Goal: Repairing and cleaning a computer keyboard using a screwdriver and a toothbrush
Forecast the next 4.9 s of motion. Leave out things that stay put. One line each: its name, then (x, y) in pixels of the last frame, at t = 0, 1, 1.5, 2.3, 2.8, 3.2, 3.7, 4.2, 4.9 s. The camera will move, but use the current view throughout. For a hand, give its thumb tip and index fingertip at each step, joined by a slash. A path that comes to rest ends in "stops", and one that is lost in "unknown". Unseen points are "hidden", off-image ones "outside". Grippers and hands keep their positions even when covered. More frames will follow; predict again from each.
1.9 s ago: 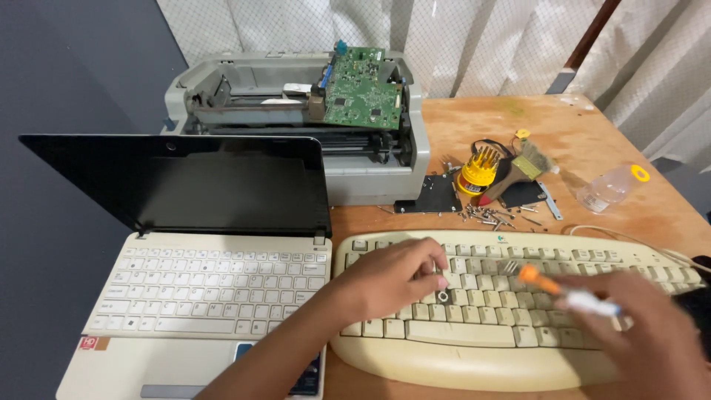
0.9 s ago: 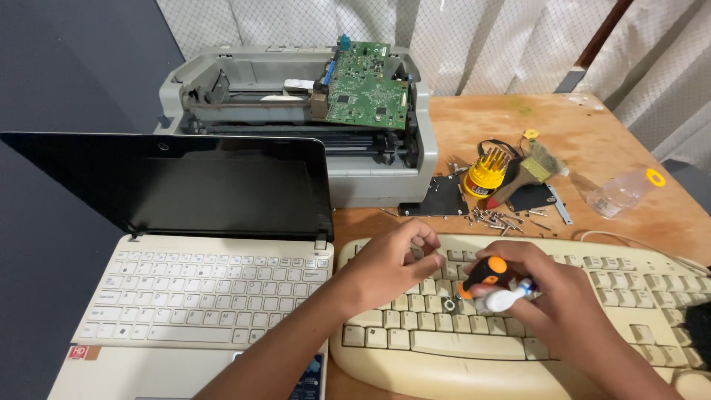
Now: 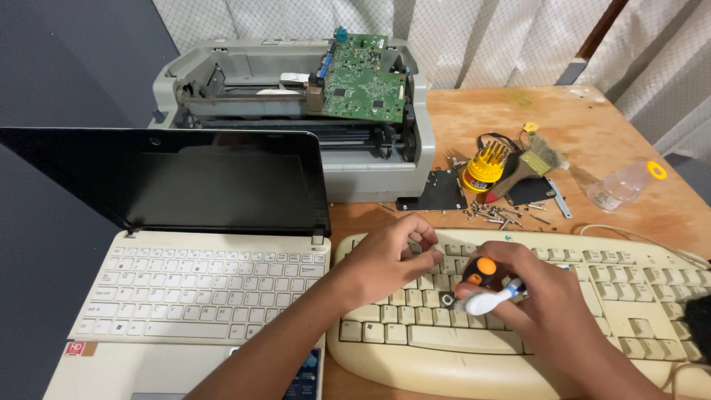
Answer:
orange and black screwdriver: (477, 276) (472, 281) (463, 284) (456, 277) (483, 263) (478, 280) (476, 304) (484, 328) (488, 281)
white and blue toothbrush: (511, 290) (505, 294) (497, 298) (488, 291) (518, 276) (517, 293) (527, 311) (540, 341) (528, 290)
right hand: (466, 299)/(480, 263) (453, 302)/(474, 267) (447, 310)/(458, 272) (450, 299)/(442, 261) (486, 276)/(483, 245) (470, 307)/(475, 271) (501, 327)/(468, 307) (510, 358)/(484, 361) (504, 298)/(482, 271)

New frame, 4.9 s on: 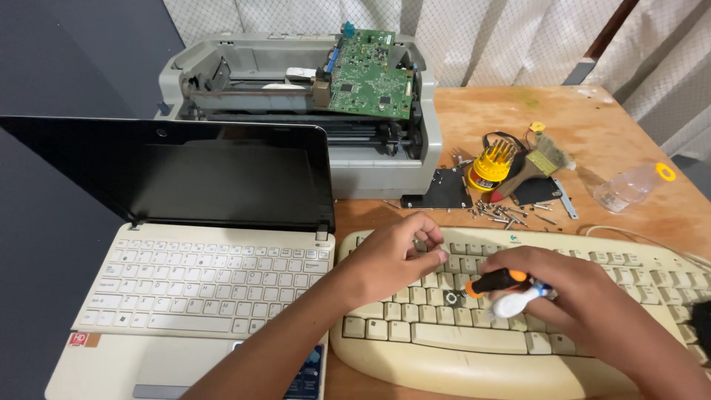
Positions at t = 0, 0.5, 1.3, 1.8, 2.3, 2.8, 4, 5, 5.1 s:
orange and black screwdriver: (492, 282) (480, 303) (486, 287) (476, 281) (472, 292) (478, 284) (472, 288) (484, 288) (533, 261)
white and blue toothbrush: (533, 292) (515, 313) (523, 296) (513, 292) (507, 302) (519, 293) (514, 301) (524, 292) (585, 266)
right hand: (508, 300)/(487, 272) (488, 319)/(459, 302) (498, 302)/(481, 277) (482, 291)/(474, 272) (465, 312)/(464, 285) (471, 307)/(485, 272) (458, 307)/(469, 279) (481, 310)/(483, 278) (526, 272)/(542, 240)

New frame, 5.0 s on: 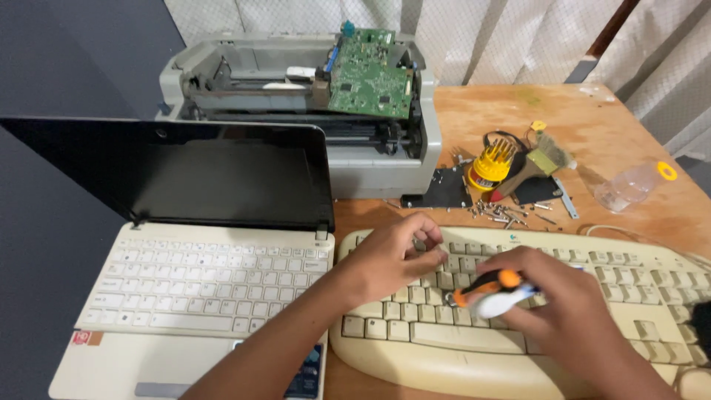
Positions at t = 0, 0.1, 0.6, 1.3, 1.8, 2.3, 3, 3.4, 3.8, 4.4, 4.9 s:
orange and black screwdriver: (484, 287) (535, 260) (546, 267) stops
white and blue toothbrush: (524, 291) (586, 265) (580, 219) (513, 253) (515, 248) (523, 241) (523, 242) (511, 243) (511, 244) (495, 249) (499, 250)
beige keycap: (442, 247) (444, 252) (455, 236) (454, 233) (454, 223) (453, 231) (441, 218) (450, 231) (446, 215) (448, 215) (450, 224)
left hand: (446, 255)/(441, 247) (446, 259)/(440, 251) (451, 247)/(458, 228) (453, 245)/(455, 224) (444, 231)/(458, 213) (452, 242)/(458, 218) (441, 231)/(439, 210) (451, 247)/(446, 224) (447, 231)/(451, 204) (438, 226)/(454, 209) (450, 236)/(461, 208)
right hand: (481, 308)/(483, 277) (527, 271)/(542, 239) (576, 233)/(588, 211) (510, 267)/(503, 252) (512, 263)/(513, 248) (523, 257)/(520, 237) (521, 257)/(520, 237) (510, 257)/(507, 241) (507, 259)/(506, 240) (492, 263)/(490, 246) (492, 264)/(494, 253)

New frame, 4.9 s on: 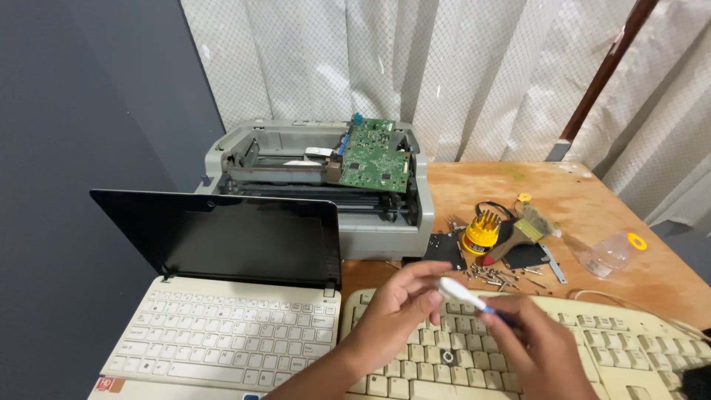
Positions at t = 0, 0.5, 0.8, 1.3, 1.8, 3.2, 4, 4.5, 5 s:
orange and black screwdriver: hidden hidden hidden (527, 320) (527, 320) (521, 317) (483, 348) (496, 360) (498, 368)
white and blue toothbrush: (491, 311) (514, 326) (512, 329) (494, 349) (494, 352) (564, 304) (531, 355) (537, 366) (541, 392)
beige keycap: (442, 286) (471, 326) (472, 329) hidden hidden (449, 358) stops
left hand: (442, 297)/(452, 271) (461, 331)/(463, 312) (464, 339)/(454, 321) (417, 278)/(426, 272) (424, 284)/(433, 280) (436, 361)/(435, 346) stops
right hand: (485, 325)/(486, 314) (479, 345)/(486, 318) (480, 347)/(479, 321) (455, 365)/(450, 353) (457, 360)/(449, 352) (521, 330)/(517, 306) (473, 370)/(493, 348) (508, 381)/(489, 352) (498, 381)/(499, 358)

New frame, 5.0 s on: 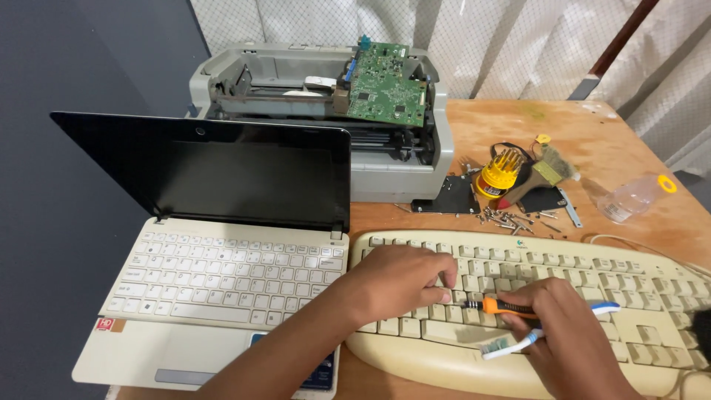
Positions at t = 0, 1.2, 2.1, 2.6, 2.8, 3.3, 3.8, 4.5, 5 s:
orange and black screwdriver: (507, 308) (498, 273) (501, 282) (493, 287) (484, 286) (498, 294) (506, 294) (531, 274) (487, 274)
white and blue toothbrush: (549, 330) (542, 270) (548, 286) (553, 288) (548, 284) (537, 294) (540, 301) (596, 290) (516, 303)
beige keycap: hidden hidden hidden hidden hidden hidden (445, 286) (444, 271) (438, 260)
left hand: (446, 298)/(444, 289) (447, 298)/(444, 286) (445, 298)/(446, 289) (444, 296)/(445, 286) (443, 296)/(442, 290) (443, 299)/(443, 290) (447, 297)/(444, 286) (446, 275)/(438, 270) (442, 265)/(434, 257)
right hand: (506, 319)/(508, 299) (513, 283)/(486, 271) (515, 297)/(491, 277) (512, 298)/(494, 282) (501, 288)/(498, 280) (504, 306)/(490, 296) (512, 306)/(494, 291) (554, 304)/(551, 276) (477, 283)/(496, 259)

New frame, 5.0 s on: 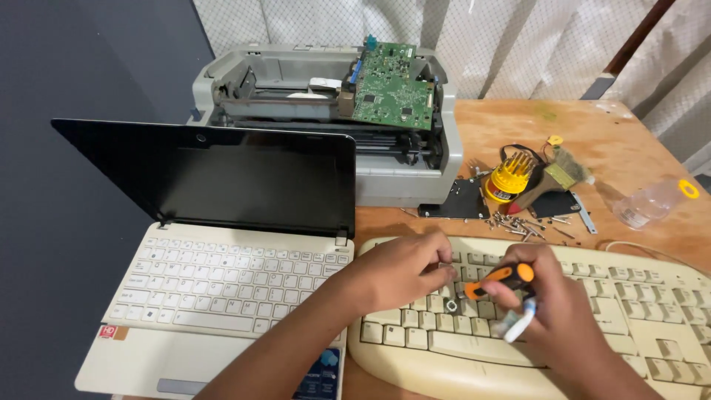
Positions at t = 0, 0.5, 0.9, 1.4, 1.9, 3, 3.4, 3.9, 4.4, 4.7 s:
orange and black screwdriver: (498, 281) (486, 287) (482, 297) (473, 303) (471, 287) (468, 291) (487, 291) (522, 276) (492, 300) (492, 289)
white and blue toothbrush: (528, 312) (523, 322) (527, 324) (529, 334) (520, 316) (511, 320) (532, 317) (570, 310) (544, 325) (538, 319)
right hand: (487, 291)/(507, 266) (481, 303)/(490, 270) (489, 315)/(477, 284) (482, 330)/(459, 279) (479, 312)/(470, 275) (464, 312)/(467, 279) (477, 316)/(490, 279) (518, 304)/(535, 259) (488, 325)/(477, 296) (489, 313)/(484, 278)

